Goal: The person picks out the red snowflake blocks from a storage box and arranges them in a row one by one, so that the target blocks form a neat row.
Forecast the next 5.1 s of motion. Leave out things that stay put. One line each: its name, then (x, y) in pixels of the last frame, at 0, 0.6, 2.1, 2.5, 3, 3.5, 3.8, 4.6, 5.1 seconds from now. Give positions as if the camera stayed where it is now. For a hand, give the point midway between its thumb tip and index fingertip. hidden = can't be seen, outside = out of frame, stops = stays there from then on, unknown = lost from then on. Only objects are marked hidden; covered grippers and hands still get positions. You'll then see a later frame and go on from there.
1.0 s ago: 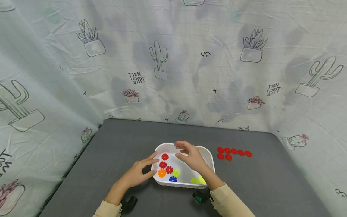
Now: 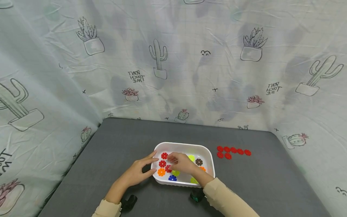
red snowflake block: (168, 169) (168, 168) (170, 159) (174, 156) (192, 155) (216, 151) (228, 151) (238, 156) (237, 157)
right hand: (165, 165) (165, 170) (168, 159) (172, 156) (192, 155) (217, 151) (229, 152) (239, 156) (238, 157)

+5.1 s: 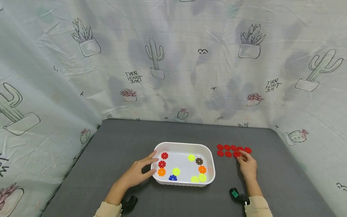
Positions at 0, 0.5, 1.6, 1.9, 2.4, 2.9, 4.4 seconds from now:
right hand: (238, 155) (239, 154) (237, 153) (231, 151) (216, 149) (188, 146) (158, 158)

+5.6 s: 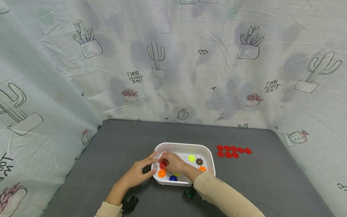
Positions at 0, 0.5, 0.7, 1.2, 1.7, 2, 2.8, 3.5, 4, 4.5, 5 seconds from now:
red snowflake block: (163, 165) (163, 164) (163, 164) (162, 162) (165, 154) (165, 152) (186, 154) (224, 153) (237, 154) (240, 156) (240, 156)
right hand: (159, 168) (159, 168) (159, 167) (159, 163) (163, 154) (163, 153) (185, 155) (225, 153) (238, 154) (244, 155) (242, 155)

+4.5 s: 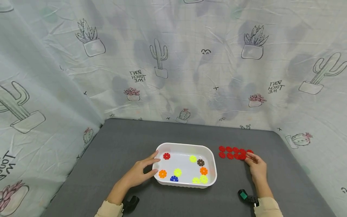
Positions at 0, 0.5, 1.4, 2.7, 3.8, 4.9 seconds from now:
right hand: (246, 156) (244, 156) (242, 157) (248, 157) (187, 144) (164, 155)

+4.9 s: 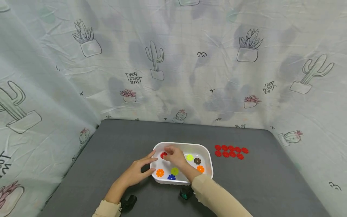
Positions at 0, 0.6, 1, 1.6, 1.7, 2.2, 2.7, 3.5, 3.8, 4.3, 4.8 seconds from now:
red snowflake block: (163, 155) (164, 157) (164, 158) (164, 157) (165, 157) (165, 155) (170, 156) (208, 155) (227, 151) (248, 153) hidden
right hand: (161, 154) (161, 158) (161, 160) (160, 159) (160, 159) (162, 155) (168, 155) (209, 156) (228, 152) (249, 154) unknown

